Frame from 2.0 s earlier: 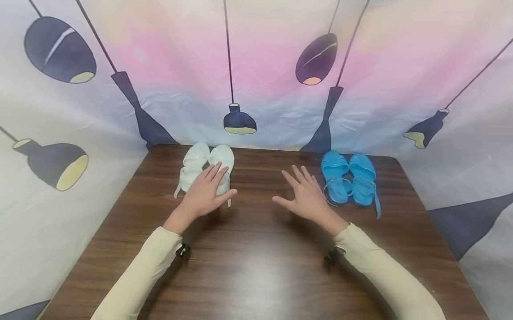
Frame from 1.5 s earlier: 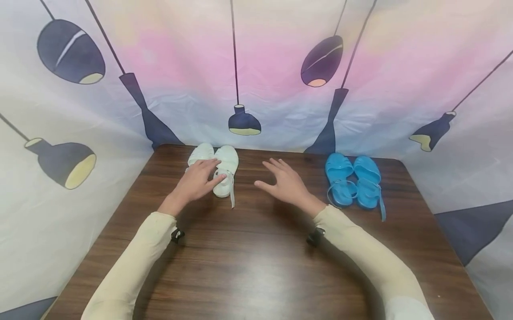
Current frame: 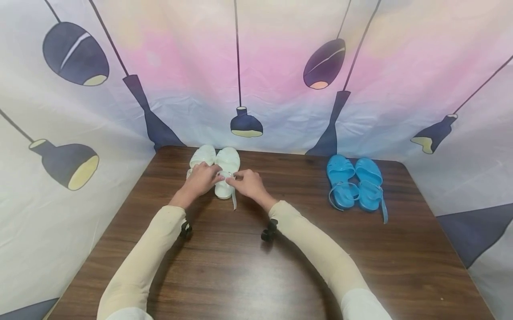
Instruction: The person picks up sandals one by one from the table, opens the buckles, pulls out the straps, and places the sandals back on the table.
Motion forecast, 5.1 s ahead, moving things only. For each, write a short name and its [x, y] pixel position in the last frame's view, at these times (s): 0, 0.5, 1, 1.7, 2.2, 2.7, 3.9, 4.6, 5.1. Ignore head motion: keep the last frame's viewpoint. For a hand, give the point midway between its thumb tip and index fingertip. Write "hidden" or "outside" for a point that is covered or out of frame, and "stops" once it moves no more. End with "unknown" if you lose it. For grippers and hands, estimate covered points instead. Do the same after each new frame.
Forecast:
white sandal: [227, 172] [227, 172] [227, 172] [228, 174] [234, 178] [257, 180] [288, 215] stops
left hand: [215, 174] [218, 175] [218, 176] [219, 175] [226, 175] [249, 178] [278, 214] [277, 221] [278, 224]
right hand: [223, 176] [225, 178] [225, 176] [229, 177] [236, 178] [259, 181] [291, 220] [289, 227] [290, 228]

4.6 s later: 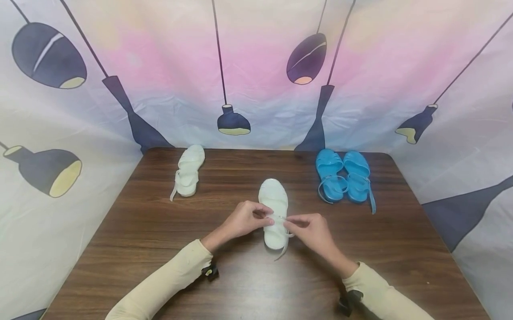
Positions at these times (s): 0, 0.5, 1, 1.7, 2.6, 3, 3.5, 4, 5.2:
left hand: [267, 218] [268, 221] [273, 216] [279, 223] stops

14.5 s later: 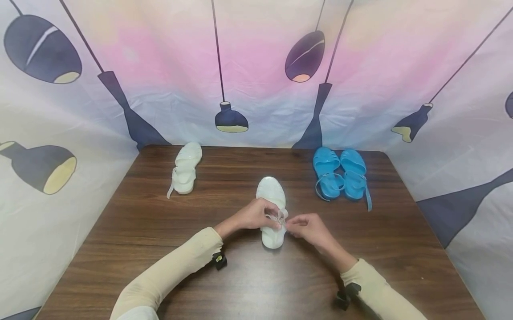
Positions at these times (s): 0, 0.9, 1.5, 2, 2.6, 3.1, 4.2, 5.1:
right hand: [280, 227] [279, 227] [279, 227] [278, 226] [280, 221] [283, 221] [282, 219] [288, 217]

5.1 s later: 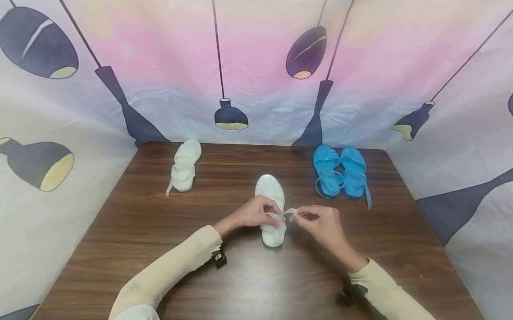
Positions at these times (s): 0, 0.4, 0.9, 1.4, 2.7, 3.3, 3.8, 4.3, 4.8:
left hand: [275, 222] [275, 221] [275, 221] [275, 219] [265, 214] [269, 218] [263, 215] [269, 211] [269, 214]
right hand: [288, 215] [294, 218] [298, 230] [289, 219] [272, 217] stops

